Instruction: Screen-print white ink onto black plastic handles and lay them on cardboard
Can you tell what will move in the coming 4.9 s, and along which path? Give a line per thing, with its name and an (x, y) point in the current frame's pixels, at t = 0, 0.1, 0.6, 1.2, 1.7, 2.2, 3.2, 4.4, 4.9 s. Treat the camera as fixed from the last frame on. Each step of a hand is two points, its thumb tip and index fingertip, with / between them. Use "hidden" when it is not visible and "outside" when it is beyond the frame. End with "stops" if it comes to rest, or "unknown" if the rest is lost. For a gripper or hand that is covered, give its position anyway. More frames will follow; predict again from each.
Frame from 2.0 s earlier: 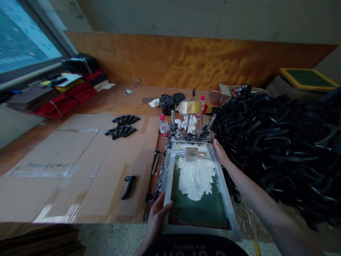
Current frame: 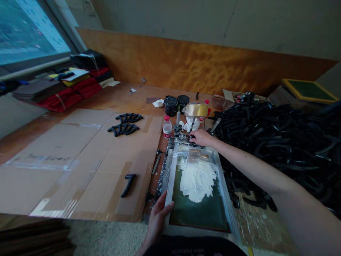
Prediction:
translucent squeegee block: (194, 156) (194, 156) (194, 156) (194, 156) (194, 156) (194, 156) (194, 156) (194, 156) (189, 169)
black clamp knob: (192, 137) (192, 137) (192, 138) (193, 138) (193, 139) (191, 136) (192, 137) (192, 144) (192, 144)
right hand: (190, 141)/(189, 137) (190, 141)/(189, 138) (190, 142)/(189, 138) (193, 143)/(189, 137) (193, 143)/(188, 136) (188, 137)/(192, 136) (188, 138)/(193, 136) (190, 149)/(193, 145) (191, 171)/(191, 169)

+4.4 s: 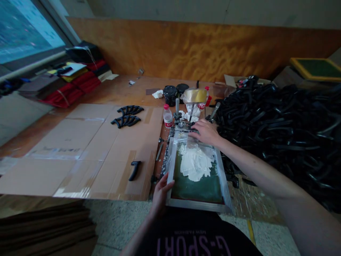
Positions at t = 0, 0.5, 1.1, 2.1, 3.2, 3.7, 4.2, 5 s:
aluminium screen-printing frame with green mesh: (197, 169) (195, 168) (195, 168) (205, 157) (220, 142) (221, 141) stops
translucent squeegee block: (192, 142) (190, 153) (187, 172) (194, 139) stops
left hand: (174, 180)/(171, 170) (175, 181)/(171, 171) (175, 181)/(171, 171) (161, 158)/(169, 156) (164, 134)/(172, 132) stops
right hand: (189, 133)/(192, 130) (191, 155)/(191, 153) (192, 177)/(192, 177) (234, 123)/(232, 120) (211, 158)/(209, 157) (215, 155)/(212, 153) (224, 147)/(222, 145) (194, 189)/(193, 183)

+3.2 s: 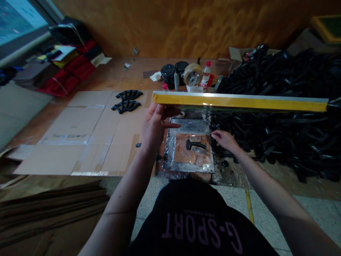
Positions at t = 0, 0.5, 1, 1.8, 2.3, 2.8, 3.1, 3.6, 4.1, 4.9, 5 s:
aluminium screen-printing frame with green mesh: (221, 108) (222, 107) (222, 107) (221, 107) (221, 107) (209, 128) (202, 144) (199, 146) stops
left hand: (162, 103)/(170, 102) (162, 102)/(170, 100) (164, 102)/(171, 102) (164, 103)/(171, 102) (165, 104)/(171, 103) (165, 123)/(170, 124) (173, 147)/(171, 140) (178, 152)/(173, 144) stops
right hand: (213, 136)/(210, 135) (216, 132)/(214, 131) (226, 123)/(223, 122) (196, 164)/(195, 159) (237, 165)/(235, 161) (251, 153)/(250, 150) (229, 117)/(226, 114) (188, 104)/(195, 103) (190, 104)/(195, 105) (195, 106)/(189, 105) (193, 106)/(191, 101)

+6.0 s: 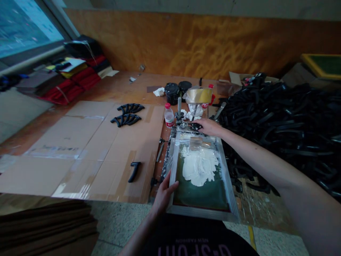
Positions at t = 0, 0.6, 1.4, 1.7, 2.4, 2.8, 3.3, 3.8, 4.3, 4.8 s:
right hand: (199, 130)/(192, 123) (197, 132)/(192, 124) (194, 130)/(191, 125) (195, 131)/(190, 126) (193, 130)/(193, 124) (212, 123)/(209, 122) (218, 135)/(218, 133) (221, 134)/(220, 132) (197, 129)/(194, 125) (196, 131)/(198, 127)

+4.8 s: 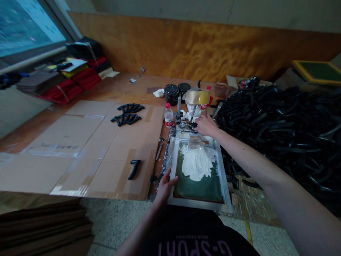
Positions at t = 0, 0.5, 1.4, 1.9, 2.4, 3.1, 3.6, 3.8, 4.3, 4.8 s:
aluminium screen-printing frame with green mesh: (198, 169) (198, 170) (197, 168) (197, 167) (197, 168) (205, 166) (220, 148) (224, 147) (228, 139) (231, 135)
translucent squeegee block: (194, 143) (194, 143) (192, 150) (188, 166) (188, 167) (197, 122) stops
left hand: (178, 176)/(173, 165) (177, 177)/(173, 165) (178, 177)/(174, 165) (178, 179)/(173, 168) (178, 178)/(173, 167) (175, 169)/(176, 162) (170, 135)/(180, 136) (171, 133)/(180, 133) (170, 127)/(179, 130) (170, 124)/(178, 124)
right hand: (195, 129)/(197, 126) (189, 125)/(195, 124) (193, 153)/(193, 150) (195, 170)/(192, 170) (195, 172)/(192, 171) (211, 128)/(214, 118) (218, 155)/(215, 153) (210, 162)/(207, 160) (205, 167)/(203, 165) (205, 168)/(202, 166)

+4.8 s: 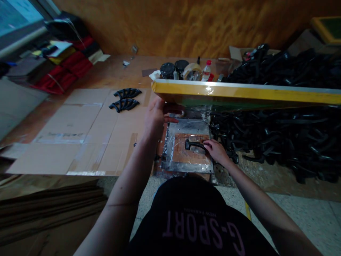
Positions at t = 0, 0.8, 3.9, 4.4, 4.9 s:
aluminium screen-printing frame with green mesh: (229, 100) (225, 93) hidden (188, 90) (188, 90)
white tissue: hidden hidden (173, 89) (170, 119) (188, 140)
left hand: (163, 93)/(173, 95) (162, 91)/(172, 91) (174, 95)/(175, 95) (165, 115)/(167, 118) (170, 123)/(172, 126)

